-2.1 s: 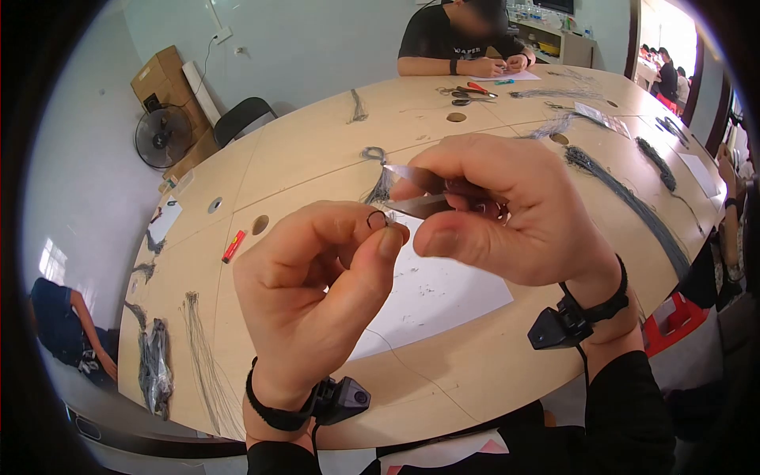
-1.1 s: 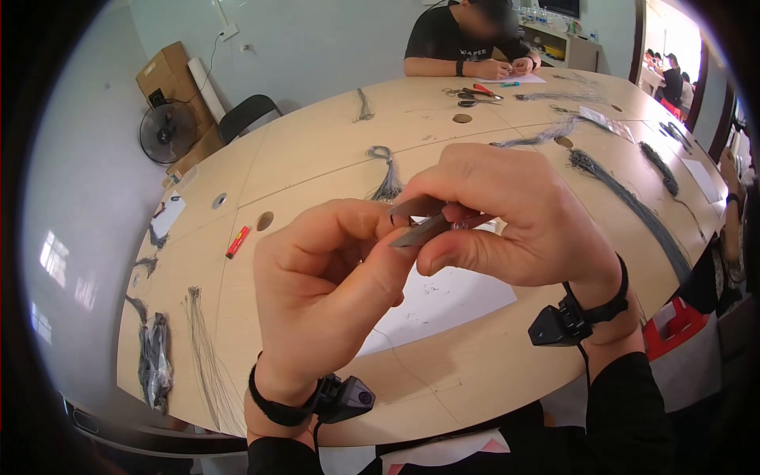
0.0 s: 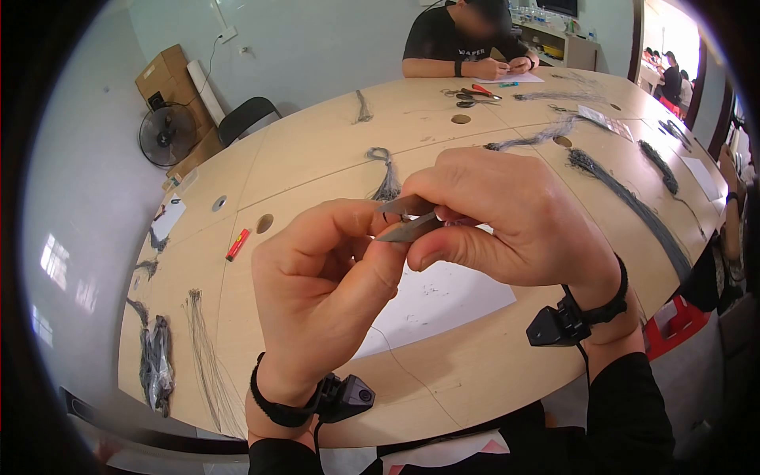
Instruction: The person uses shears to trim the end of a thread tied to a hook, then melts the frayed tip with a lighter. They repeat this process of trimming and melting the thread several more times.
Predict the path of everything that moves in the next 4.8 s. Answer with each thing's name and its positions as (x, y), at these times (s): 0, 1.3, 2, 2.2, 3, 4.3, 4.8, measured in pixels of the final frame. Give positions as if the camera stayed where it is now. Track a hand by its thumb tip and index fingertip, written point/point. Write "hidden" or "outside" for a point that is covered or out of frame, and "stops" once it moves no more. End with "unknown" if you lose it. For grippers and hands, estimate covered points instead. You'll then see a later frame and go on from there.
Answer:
fishing hook with tied thread: (391, 216) (374, 207) (400, 216) (398, 217) (399, 220) (379, 192) (370, 172)
pink-handled thread shears: (435, 217) (466, 201) (446, 222) (447, 221) (444, 220) (465, 174) (460, 251)
left hand: (392, 241)/(393, 220) (379, 229)/(382, 219) (403, 244)/(403, 229) (401, 243)/(403, 227) (397, 247)/(399, 229) (384, 211)/(386, 208) (370, 185)/(380, 190)
right hand: (420, 261)/(430, 212) (440, 250)/(435, 194) (429, 272)/(426, 211) (431, 270)/(429, 214) (430, 270)/(427, 213) (438, 201)/(441, 190) (453, 270)/(468, 254)

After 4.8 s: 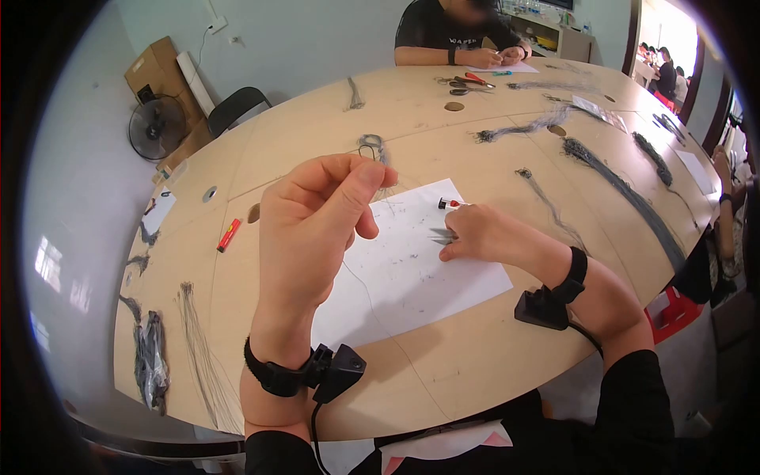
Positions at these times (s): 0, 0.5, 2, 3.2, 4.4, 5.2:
fishing hook with tied thread: (368, 153) (406, 180) (372, 161) hidden (395, 175) (393, 173)
pink-handled thread shears: (456, 237) (465, 250) stops
white, red and black lighter: (452, 204) hidden (464, 178) (449, 188) stops
left hand: (369, 166)/(378, 172) (405, 197)/(410, 199) (373, 177)/(384, 175) unknown
right hand: (450, 256)/(465, 240) (437, 181)/(421, 176) (470, 125)/(426, 192) (452, 136)/(439, 205) (446, 137)/(448, 207) (443, 135)/(440, 208)

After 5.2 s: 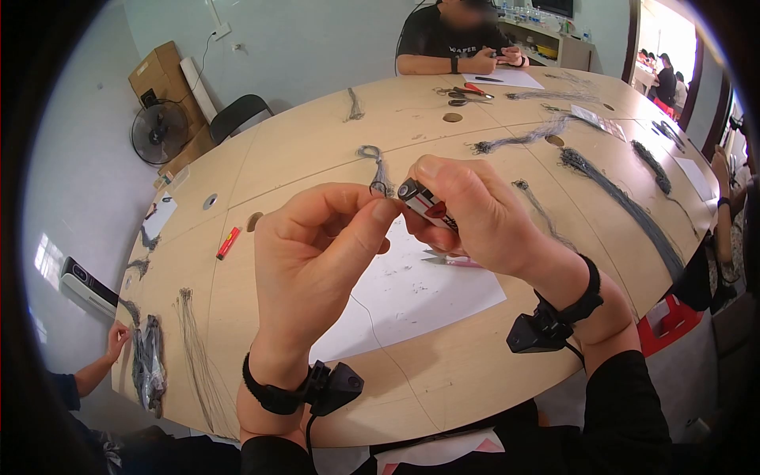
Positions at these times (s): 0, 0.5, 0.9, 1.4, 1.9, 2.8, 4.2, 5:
fishing hook with tied thread: (380, 190) (389, 195) (386, 189) (388, 196) (399, 189) (395, 191) (390, 189) (406, 197)
white, red and black lighter: (431, 207) (447, 176) (460, 178) (461, 184) (466, 195) (462, 234) (471, 249) (483, 238)
left hand: (382, 206)/(382, 199) (394, 214)/(395, 209) (387, 210)/(393, 205) (385, 207)/(390, 209) (367, 213)/(381, 228) (379, 218)/(390, 230) (380, 206)/(395, 209) (397, 218)/(410, 215)
right hand: (427, 154)/(426, 224) (415, 197)/(410, 186) (420, 187)/(433, 190) (423, 194)/(418, 187) (422, 193)/(418, 187) (434, 194)/(405, 185) (438, 202)/(428, 178) (443, 214)/(431, 174)

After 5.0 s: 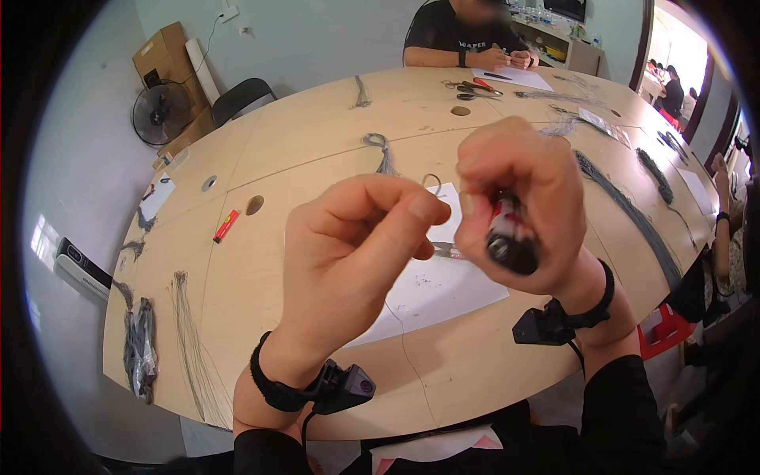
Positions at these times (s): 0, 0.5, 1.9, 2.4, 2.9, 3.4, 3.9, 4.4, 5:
white, red and black lighter: (509, 232) (525, 194) (521, 179) (526, 182) (523, 167) (527, 159) (535, 161) (492, 239) (490, 276)
right hand: (466, 205)/(464, 162) (469, 197)/(469, 146) (467, 191)/(464, 145) (466, 191)/(468, 152) (467, 189)/(468, 150) (472, 181)/(474, 149) (476, 179)/(476, 153) (465, 204)/(450, 181) (469, 219)/(466, 204)

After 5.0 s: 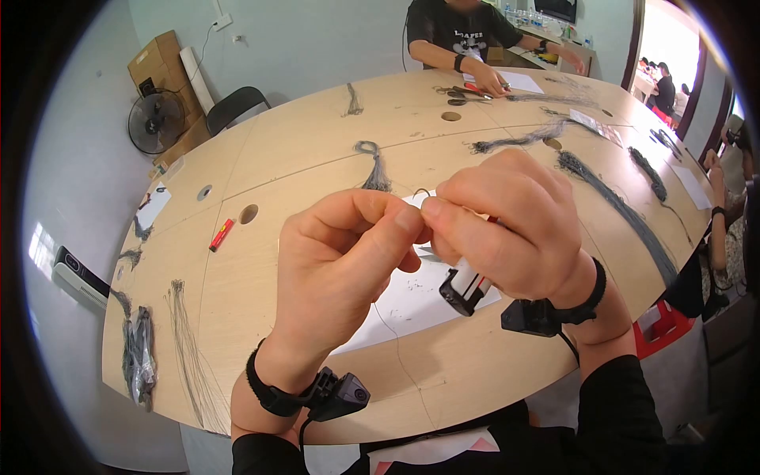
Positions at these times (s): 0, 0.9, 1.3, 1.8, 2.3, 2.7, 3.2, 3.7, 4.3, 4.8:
white, red and black lighter: (473, 277) (514, 185) (508, 189) (499, 179) (471, 209) (496, 180) (483, 180) (473, 191) (476, 203) (484, 191)
left hand: (407, 215)/(416, 218) (415, 207)/(426, 218) (418, 216)/(421, 212) (418, 210)/(419, 203) (416, 212)/(416, 209) (411, 209)/(412, 206) (413, 208)/(421, 203) (416, 208)/(422, 210) stops
right hand: (452, 223)/(446, 208) (451, 201)/(441, 145) (449, 198)/(446, 144) (450, 184)/(450, 136) (438, 210)/(435, 164) (448, 192)/(443, 159) (448, 185)/(441, 137) (447, 196)/(435, 158) (452, 206)/(435, 189) (450, 197)/(434, 169)

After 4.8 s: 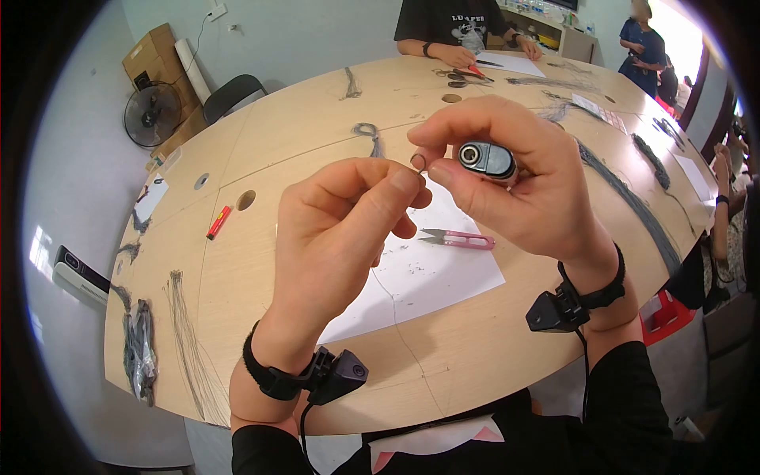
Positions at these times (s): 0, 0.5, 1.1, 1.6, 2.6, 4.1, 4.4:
fishing hook with tied thread: (418, 164) (423, 164) (424, 166) (430, 164) (423, 162) (405, 155) (397, 151)
white, red and black lighter: (490, 165) (479, 171) (484, 168) (495, 156) (486, 158) (467, 189) (495, 165)
left hand: (408, 175)/(418, 186) (404, 175)/(420, 188) (406, 178)/(419, 186) (406, 173)/(422, 180) (408, 178)/(411, 181) (398, 163)/(407, 170) (394, 160)/(400, 167)
right hand: (454, 171)/(437, 141) (446, 177)/(438, 134) (444, 175)/(443, 129) (452, 172)/(453, 103) (447, 172)/(447, 102) (445, 186)/(445, 119) (454, 170)/(459, 117)

